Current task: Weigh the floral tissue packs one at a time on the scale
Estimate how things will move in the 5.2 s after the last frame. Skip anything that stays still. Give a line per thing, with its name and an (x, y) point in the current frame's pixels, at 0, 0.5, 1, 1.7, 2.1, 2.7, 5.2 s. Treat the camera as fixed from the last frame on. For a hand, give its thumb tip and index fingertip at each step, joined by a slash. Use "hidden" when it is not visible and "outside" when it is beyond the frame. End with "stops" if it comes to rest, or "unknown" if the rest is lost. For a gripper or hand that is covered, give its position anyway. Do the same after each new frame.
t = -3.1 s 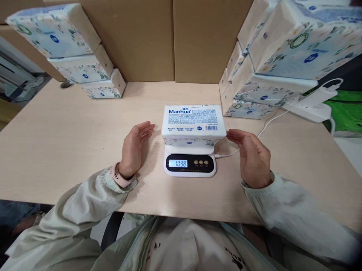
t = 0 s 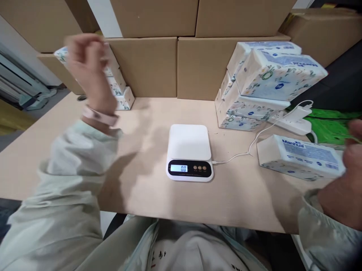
floral Manhua tissue pack: (85, 57) (85, 57) (118, 57) (314, 144) stops

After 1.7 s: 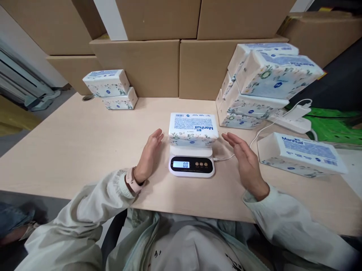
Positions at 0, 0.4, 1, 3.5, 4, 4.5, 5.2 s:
floral Manhua tissue pack: (106, 83) (106, 83) (106, 83) (106, 83) (132, 90) (160, 98) (192, 130)
left hand: (154, 135)/(161, 130) (147, 134)/(157, 133) (147, 133)/(157, 134) unknown
right hand: (232, 146)/(225, 135) (240, 145)/(227, 139) (238, 145)/(225, 144) (230, 124)/(211, 117) unknown

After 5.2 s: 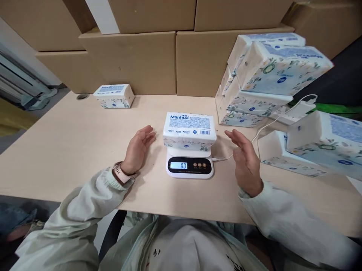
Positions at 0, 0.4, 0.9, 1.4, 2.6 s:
left hand: (145, 132)/(151, 129) (144, 131)/(153, 131) (139, 129)/(153, 132) stops
right hand: (230, 150)/(232, 130) (238, 145)/(233, 131) (231, 148)/(234, 134) (229, 148)/(231, 136) (228, 147)/(226, 145)

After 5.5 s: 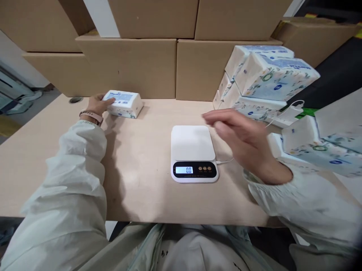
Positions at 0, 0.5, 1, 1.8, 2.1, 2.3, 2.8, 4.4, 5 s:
floral Manhua tissue pack: (342, 123) (342, 123) (342, 123) (342, 123) (342, 123) (342, 123) (342, 123) outside (213, 131)
floral Manhua tissue pack: (123, 104) (148, 112) (201, 129) (303, 187) stops
left hand: (118, 98)/(114, 99) (127, 99)/(141, 107) (186, 142)/(197, 130) (147, 136)/(155, 134) (149, 135)/(155, 134) (151, 136)/(155, 134) (143, 129)/(163, 127) outside/(349, 176) (194, 160)/(197, 124)
right hand: (212, 125)/(202, 125) (159, 102)/(156, 115) (233, 137)/(219, 125) (244, 143)/(234, 137) (243, 143)/(232, 138) (244, 143)/(232, 138) (241, 137)/(229, 121) unknown

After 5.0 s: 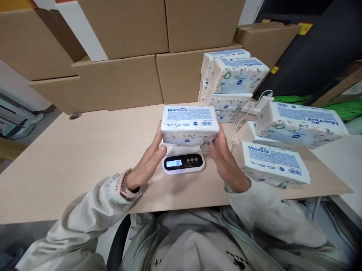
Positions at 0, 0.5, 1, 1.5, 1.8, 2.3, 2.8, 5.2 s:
floral Manhua tissue pack: (189, 125) (182, 131) (182, 131) (182, 131) (182, 131) (182, 131) (182, 131) (104, 113)
left hand: (166, 146)/(172, 121) (153, 142)/(154, 131) (142, 139)/(149, 138) (143, 138)/(150, 139) (144, 137)/(151, 139) (147, 138)/(151, 140) (146, 138)/(150, 141) (111, 111)/(112, 109)
right hand: (209, 145)/(215, 116) (208, 139)/(210, 123) (220, 139)/(215, 127) (221, 137)/(213, 128) (220, 137)/(210, 131) (220, 136)/(210, 132) (221, 137)/(211, 132) (98, 112)/(105, 119)

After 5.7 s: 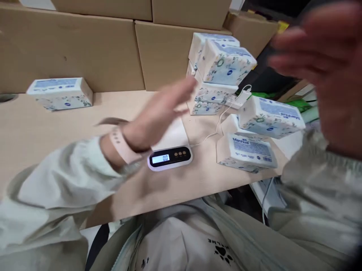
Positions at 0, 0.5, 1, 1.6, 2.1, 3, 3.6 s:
floral Manhua tissue pack: (247, 152) (235, 135) (168, 126) stops

